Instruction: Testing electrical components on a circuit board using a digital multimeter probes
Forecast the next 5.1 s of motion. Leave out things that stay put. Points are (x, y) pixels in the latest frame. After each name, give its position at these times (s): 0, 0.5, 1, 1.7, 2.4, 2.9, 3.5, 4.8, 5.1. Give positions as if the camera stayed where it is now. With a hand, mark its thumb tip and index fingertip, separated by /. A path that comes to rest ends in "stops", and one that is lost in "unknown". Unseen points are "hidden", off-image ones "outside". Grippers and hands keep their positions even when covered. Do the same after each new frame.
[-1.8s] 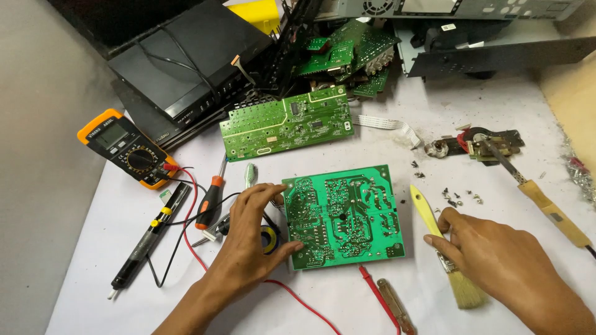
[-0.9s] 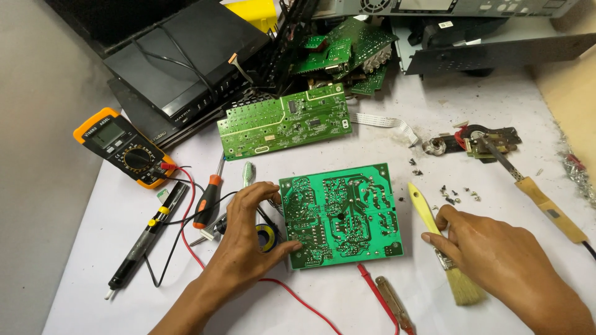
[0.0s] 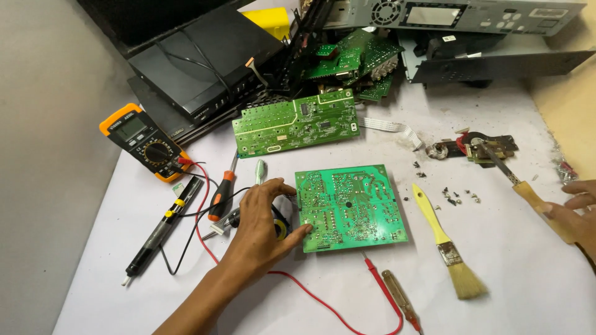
red multimeter probe: (379, 279) (379, 279) (379, 279) (376, 274) (371, 280) (367, 280) (399, 267) (421, 193) (417, 193)
black multimeter probe: (279, 214) (279, 214) (279, 214) (279, 214) (279, 214) (222, 177) (218, 206) (281, 195) (285, 192)
left hand: (307, 227)/(289, 189) (150, 196)/(150, 200) (169, 205)/(161, 204) (259, 204)/(253, 192) (230, 192)/(236, 191) (189, 161)/(201, 150) (196, 182)/(198, 169) (291, 205)/(284, 179) (299, 212)/(286, 181)
right hand: (543, 205)/(563, 189) (473, 205)/(474, 195) (461, 212)/(460, 198) (382, 331)/(372, 310) (384, 306)/(369, 298) (376, 310)/(367, 303) (395, 291)/(394, 292) (394, 219)/(400, 191) (394, 226)/(397, 185)

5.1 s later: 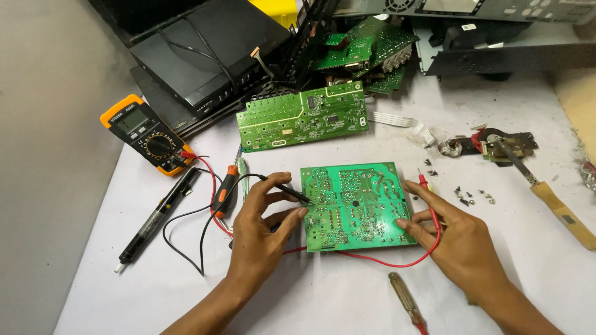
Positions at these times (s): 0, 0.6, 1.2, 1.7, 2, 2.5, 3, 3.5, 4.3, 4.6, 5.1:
red multimeter probe: (427, 193) (439, 189) (440, 216) (418, 195) (416, 195) (419, 196) (422, 217) (430, 226) (433, 223) (426, 220) (410, 212)
black multimeter probe: (289, 191) (290, 198) (284, 191) (288, 186) (286, 192) (285, 192) (282, 195) (282, 192) (274, 190) (263, 183) (271, 177)
left hand: (303, 210)/(290, 179) (299, 208)/(293, 192) (290, 194)/(287, 184) (296, 193)/(293, 177) (300, 199)/(294, 179) (298, 198)/(292, 176) (294, 202)/(289, 181) (289, 198)/(282, 177) (285, 196)/(254, 176) (269, 191)/(244, 198) (284, 185)/(277, 168)
right hand: (401, 227)/(407, 183) (430, 213)/(424, 181) (445, 228)/(453, 212) (416, 201)/(411, 188) (416, 202)/(411, 186) (421, 203)/(415, 188) (425, 224)/(420, 213) (429, 231)/(431, 220) (428, 224)/(435, 214) (423, 223)/(430, 213) (403, 222)/(402, 206)

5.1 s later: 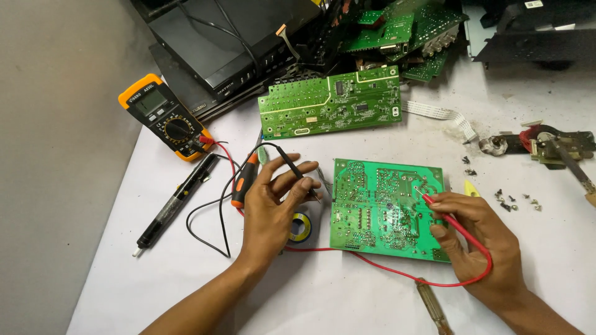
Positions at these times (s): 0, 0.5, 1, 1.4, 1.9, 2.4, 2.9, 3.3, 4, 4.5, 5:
red multimeter probe: (447, 217) (434, 219) (432, 226) (433, 231) (433, 227) (423, 208) (399, 186) stops
left hand: (308, 180)/(301, 159) (317, 170)/(311, 172) (318, 181)/(303, 182) (318, 180)/(305, 182) (320, 178)/(306, 180) (319, 179)/(306, 181) (319, 180)/(307, 181) stops
right hand: (439, 227)/(438, 209) (419, 232)/(426, 215) (421, 233)/(423, 222) (421, 234)/(422, 225) (421, 231)/(422, 220) (417, 213)/(408, 197) (388, 188)/(386, 183) stops

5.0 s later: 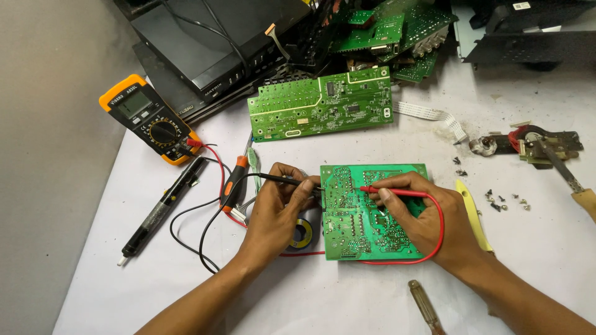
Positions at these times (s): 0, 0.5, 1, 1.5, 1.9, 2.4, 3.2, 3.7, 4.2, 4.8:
red multimeter probe: (389, 192) (389, 191) (388, 190) (386, 182) (385, 185) (384, 191) (388, 195) (387, 196) (400, 218) (399, 216)
right hand: (383, 193)/(377, 188) (384, 193)/(379, 187) (383, 192)/(376, 187) (380, 188)/(367, 178) (379, 192)/(368, 180) (381, 198)/(368, 188) (382, 199)/(371, 191) (382, 199)/(372, 193) (391, 214)/(385, 218) (392, 211)/(387, 216)

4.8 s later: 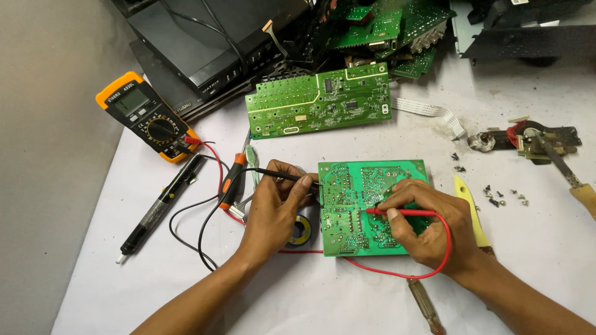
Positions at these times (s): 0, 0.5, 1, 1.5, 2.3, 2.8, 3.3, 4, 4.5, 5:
red multimeter probe: (398, 212) (398, 213) (391, 215) (437, 196) (481, 219) (420, 200) (404, 205) (390, 215) (390, 218) (390, 222)
right hand: (390, 208)/(385, 212) (390, 207)/(384, 214) (387, 214)/(378, 212) (444, 195)/(434, 190) (496, 226)/(496, 212) (414, 204)/(413, 192) (397, 207)/(394, 198) (377, 213)/(379, 216) (378, 214)/(380, 216) (380, 218)/(381, 218)

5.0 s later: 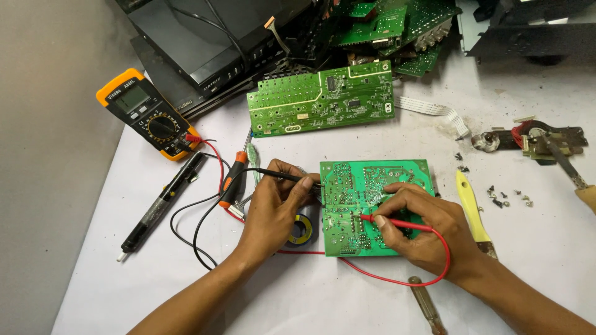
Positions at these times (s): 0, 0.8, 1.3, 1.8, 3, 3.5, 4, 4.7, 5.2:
red multimeter probe: (392, 222) (381, 210) (381, 210) (384, 200) (381, 194) (366, 198) (364, 197) (372, 182) (371, 179)
right hand: (382, 219)/(383, 219) (373, 215)/(369, 205) (374, 216)/(370, 206) (375, 206)/(371, 195) (374, 202)/(367, 188) (361, 207)/(354, 190) (360, 207)/(350, 190) (366, 188)/(358, 176) (366, 184)/(359, 171)

